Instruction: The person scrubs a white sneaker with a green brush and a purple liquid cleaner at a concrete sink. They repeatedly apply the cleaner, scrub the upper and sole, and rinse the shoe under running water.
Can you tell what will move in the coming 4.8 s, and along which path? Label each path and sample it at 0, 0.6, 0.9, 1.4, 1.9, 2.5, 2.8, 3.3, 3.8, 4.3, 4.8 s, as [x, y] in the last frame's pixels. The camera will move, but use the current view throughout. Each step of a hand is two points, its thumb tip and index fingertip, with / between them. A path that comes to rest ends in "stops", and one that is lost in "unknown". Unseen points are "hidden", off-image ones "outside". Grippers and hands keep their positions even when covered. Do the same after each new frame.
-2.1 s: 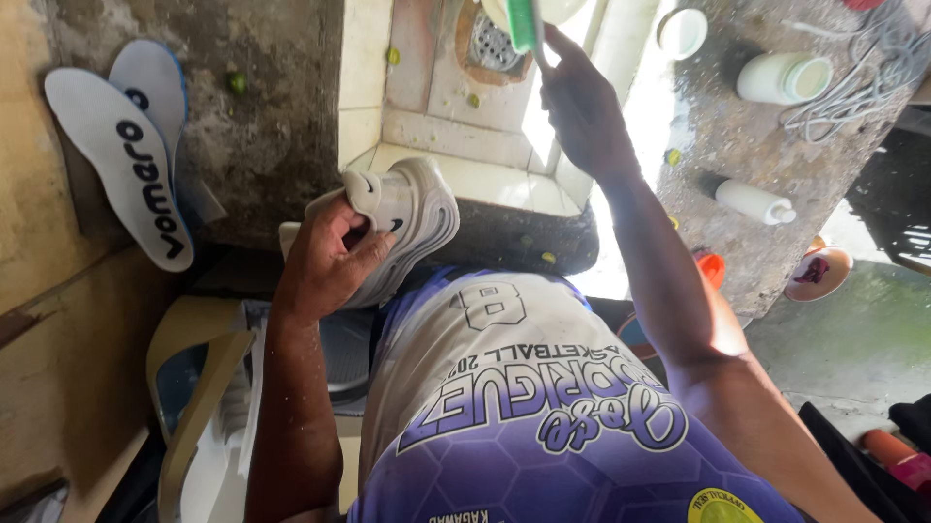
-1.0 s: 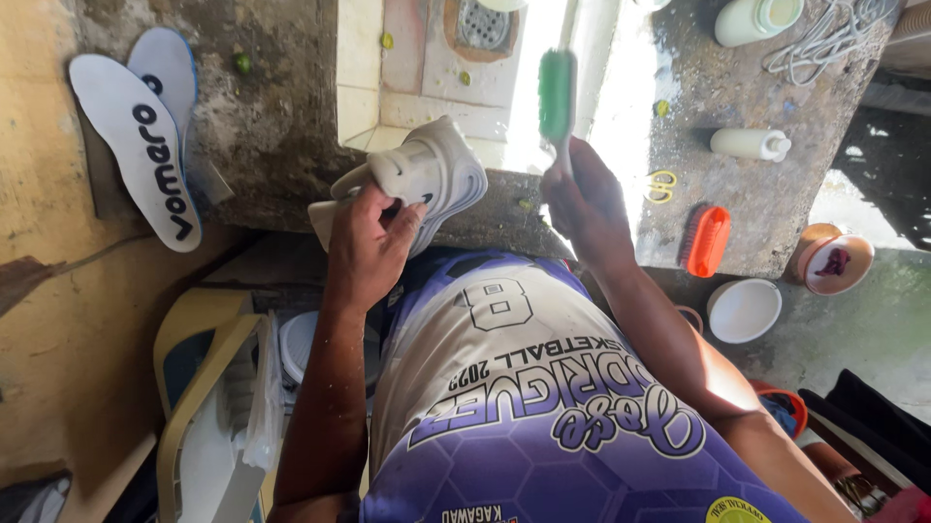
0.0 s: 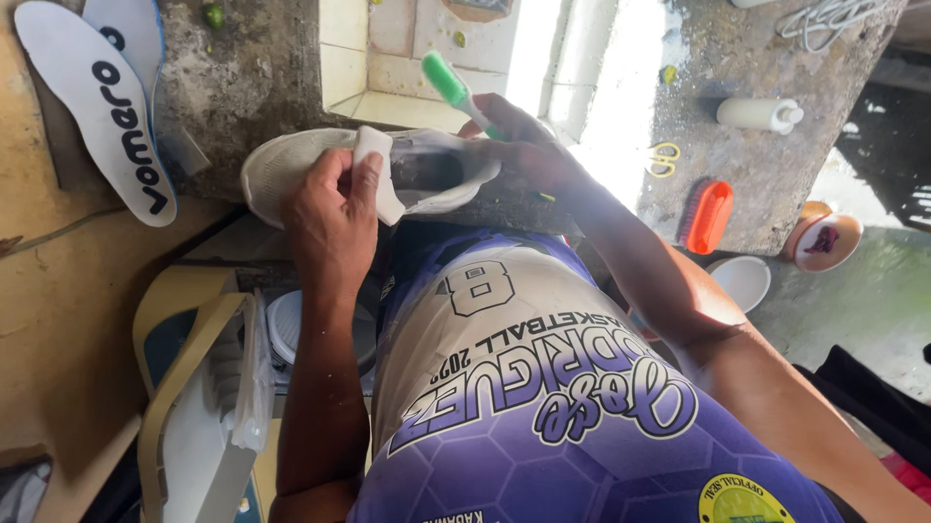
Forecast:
white sneaker: [364, 174] [373, 143] [382, 134] [428, 111] [428, 152] [428, 152] [420, 154] [413, 158] [422, 181] [432, 175] [445, 177]
green-bristled brush with handle: [457, 92] [476, 90] [497, 73] [557, 61] [529, 65] [590, 110] [597, 113] [612, 152] [579, 155] [574, 148] [569, 156]
left hand: [374, 159]/[367, 171] [478, 167]/[460, 165] [502, 177]/[482, 164] [474, 179]/[447, 169] [361, 150]/[369, 151] [371, 160]/[348, 148] [475, 188]/[448, 181] [420, 123]/[400, 158] [439, 125]/[396, 177] [470, 109]/[412, 161] [489, 111]/[431, 164]
right hand: [467, 150]/[458, 103] [499, 132]/[475, 100] [520, 117]/[493, 86] [571, 127]/[545, 72] [543, 107]/[532, 74] [600, 155]/[604, 121] [596, 152]/[602, 114] [628, 149]/[594, 152] [589, 154]/[605, 167] [581, 150]/[620, 150] [577, 161]/[615, 157]

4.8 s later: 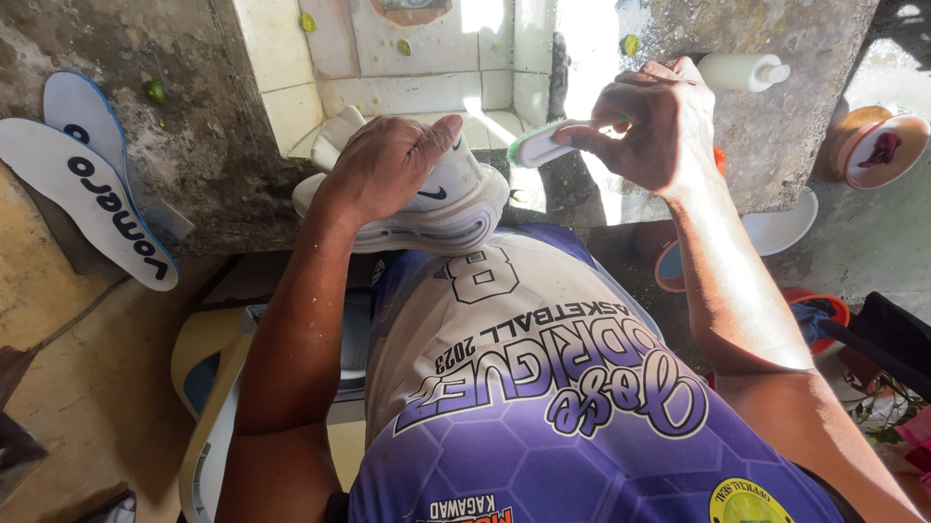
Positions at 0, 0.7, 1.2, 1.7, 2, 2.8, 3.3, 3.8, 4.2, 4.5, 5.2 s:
white sneaker: [422, 196] [426, 200] [420, 204] [435, 198] [436, 194] [445, 195] [433, 194] [424, 203] [428, 194] [431, 199] [440, 199]
green-bristled brush with handle: [553, 142] [504, 165] [479, 200] [530, 130] [558, 96] [517, 152] [464, 203] [474, 171] [483, 145] [490, 121] [506, 151]
left hand: [451, 120]/[408, 184] [463, 122]/[426, 186] [464, 124]/[427, 186] [463, 130]/[414, 187] [484, 185]/[440, 175] [471, 120]/[433, 177] [470, 119]/[440, 168] [426, 125]/[395, 180] [420, 105]/[393, 173] [441, 104]/[422, 165] [461, 104]/[449, 153]
right hand: [561, 147]/[604, 133] [492, 176]/[546, 149] [504, 188]/[550, 161] [529, 133]/[569, 123] [576, 95]/[583, 116] [499, 173]/[551, 148] [494, 189]/[545, 159] [473, 54]/[514, 31] [473, 94]/[512, 74] [494, 126]/[530, 112] [498, 149]/[538, 130]

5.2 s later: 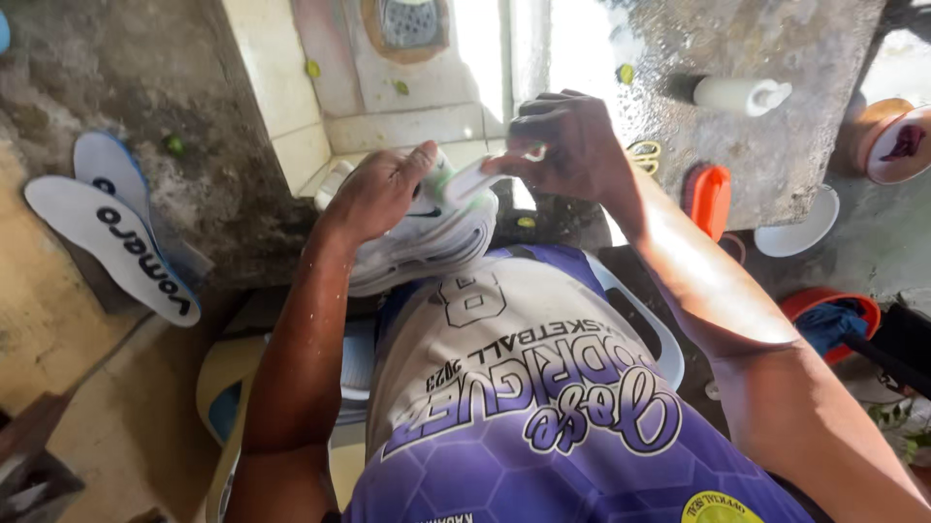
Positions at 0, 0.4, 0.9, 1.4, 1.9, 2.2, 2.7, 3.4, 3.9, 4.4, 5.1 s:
white sneaker: [417, 228] [401, 219] [424, 220] [408, 222] [361, 200] [326, 162] [283, 150] [310, 163] [292, 225] [307, 210] [332, 225]
green-bristled brush with handle: [473, 177] [438, 215] [520, 127] [446, 202] [494, 106] [481, 130] [496, 127] [482, 141] [497, 148] [535, 156] [434, 65]
left hand: [425, 137]/[424, 181] [425, 135]/[409, 191] [433, 145]/[405, 199] [414, 140]/[395, 195] [367, 158]/[337, 191] [350, 158]/[315, 150] [256, 97]/[258, 125] [301, 110]/[294, 146] [263, 159]/[256, 201] [331, 199]/[309, 184] [352, 233]/[335, 216]
right hand: [464, 176]/[503, 153] [472, 197]/[506, 162] [513, 141]/[542, 119] [476, 174]/[505, 146] [524, 114]/[511, 141] [510, 135]/[497, 163] [523, 132]/[508, 159] [533, 174]/[514, 147] [531, 178]/[522, 148] [531, 116]/[551, 75] outside

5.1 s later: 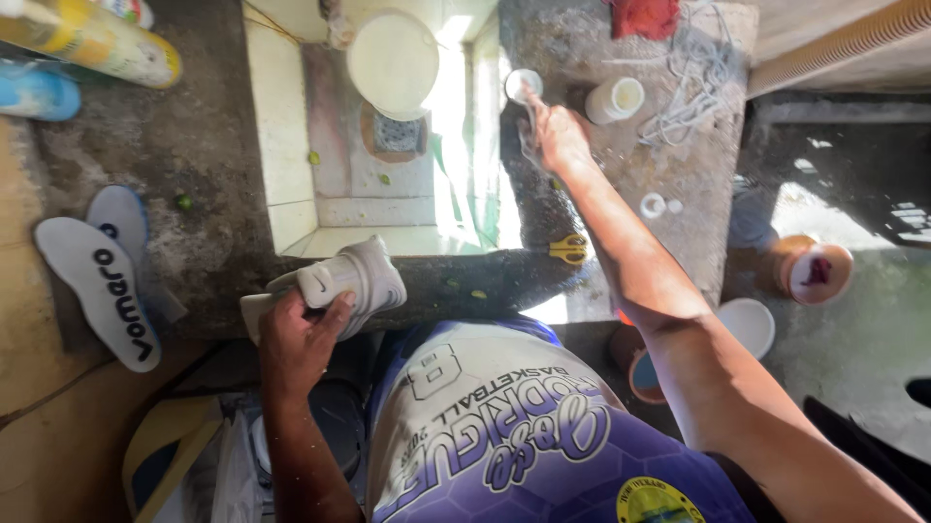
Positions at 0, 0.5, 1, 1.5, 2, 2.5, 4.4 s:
white sneaker: [337, 288] [307, 338] [287, 347] [288, 321] [267, 334] [279, 360] [296, 343]
left hand: [353, 295]/[340, 282] [323, 318]/[312, 309] [316, 317]/[307, 310] [267, 286]/[292, 306] [250, 286]/[279, 316] [336, 300]/[337, 315] outside
right hand: [535, 140]/[532, 90] [527, 155]/[529, 90] [531, 158]/[532, 88] [399, 261]/[365, 232] [328, 318]/[290, 270] [387, 293]/[376, 251] [435, 266]/[427, 236]

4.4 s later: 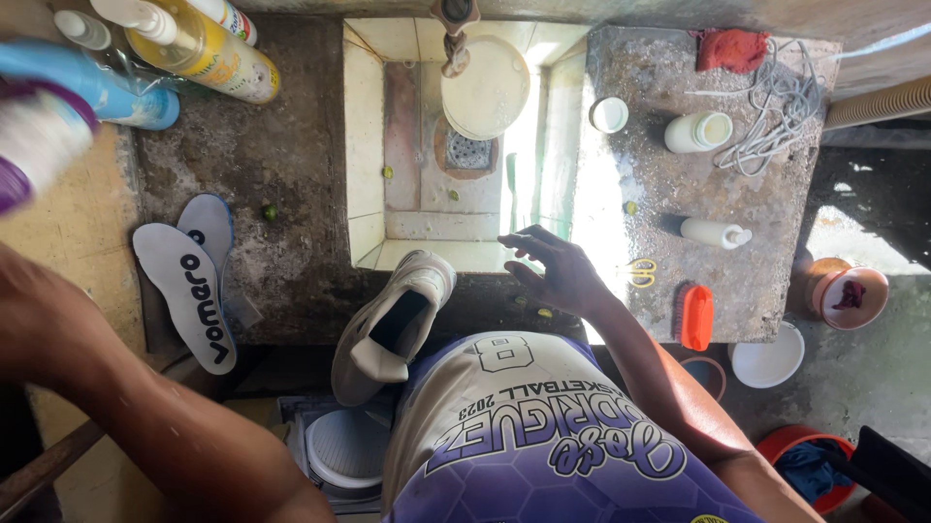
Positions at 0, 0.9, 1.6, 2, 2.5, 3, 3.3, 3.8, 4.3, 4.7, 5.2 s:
purple cleaner bottle: [36, 142] [527, 295] [552, 263] [543, 258] [542, 252] [661, 164] [668, 152] [667, 144] [667, 144] [662, 146] [578, 217]
red bottle cap: hidden [479, 293] [507, 257] [494, 250] [484, 233] [423, 227] [413, 232] [412, 231] [413, 231] [414, 232] [438, 224]
left hand: [15, 248]/outside [486, 287]/[460, 302] [519, 277]/[492, 232] [489, 241]/[475, 237] [493, 239]/[487, 220] [427, 237]/[425, 212] [419, 244]/[416, 216] [418, 243]/[412, 216] [418, 245]/[412, 219] [421, 245]/[414, 217] [437, 232]/[439, 209]
right hand: [509, 267]/[502, 238] [520, 318]/[513, 262] [536, 284]/[539, 234] [531, 281]/[536, 231] [530, 283]/[538, 227] [654, 190]/[689, 141] [652, 185]/[696, 136] [652, 176]/[699, 127] [659, 174]/[697, 128] [652, 174]/[692, 130] [559, 248]/[571, 198]

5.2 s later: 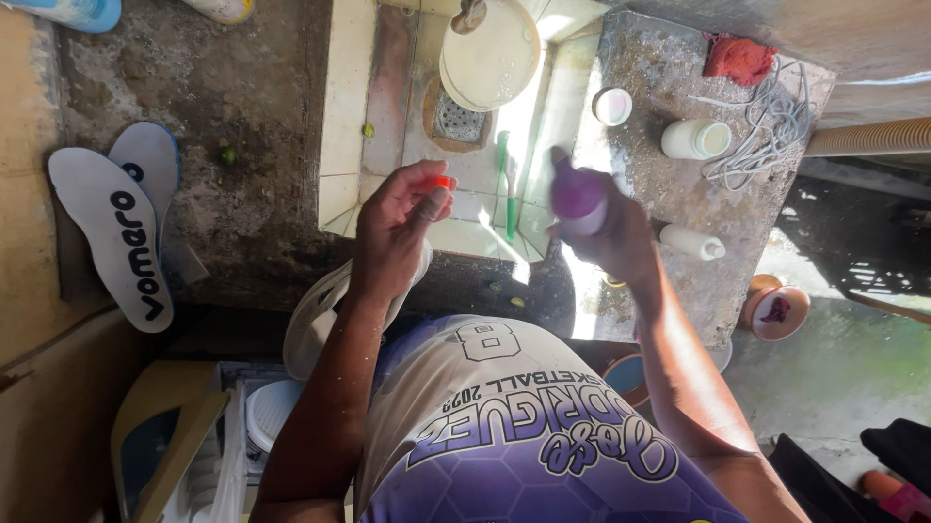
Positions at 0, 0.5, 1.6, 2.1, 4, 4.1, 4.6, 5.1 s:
white sneaker: [337, 308] [337, 308] [337, 308] [337, 308] [337, 308] [337, 308] [388, 265] [413, 262]
purple cleaner bottle: [582, 203] [497, 229] [432, 281] [392, 300] hidden hidden hidden hidden
red bottle cap: [442, 183] [436, 209] [356, 247] hidden hidden hidden hidden hidden
left hand: [441, 192]/[444, 166] [454, 208]/[433, 204] [307, 172]/[376, 233] [256, 181]/[322, 212] unknown
right hand: [556, 232]/[577, 182] [495, 257]/[507, 195] [434, 314]/[402, 255] [392, 320]/[368, 282] [611, 156]/[637, 102] [607, 156]/[634, 101] [608, 145]/[635, 97] [496, 284]/[463, 240]

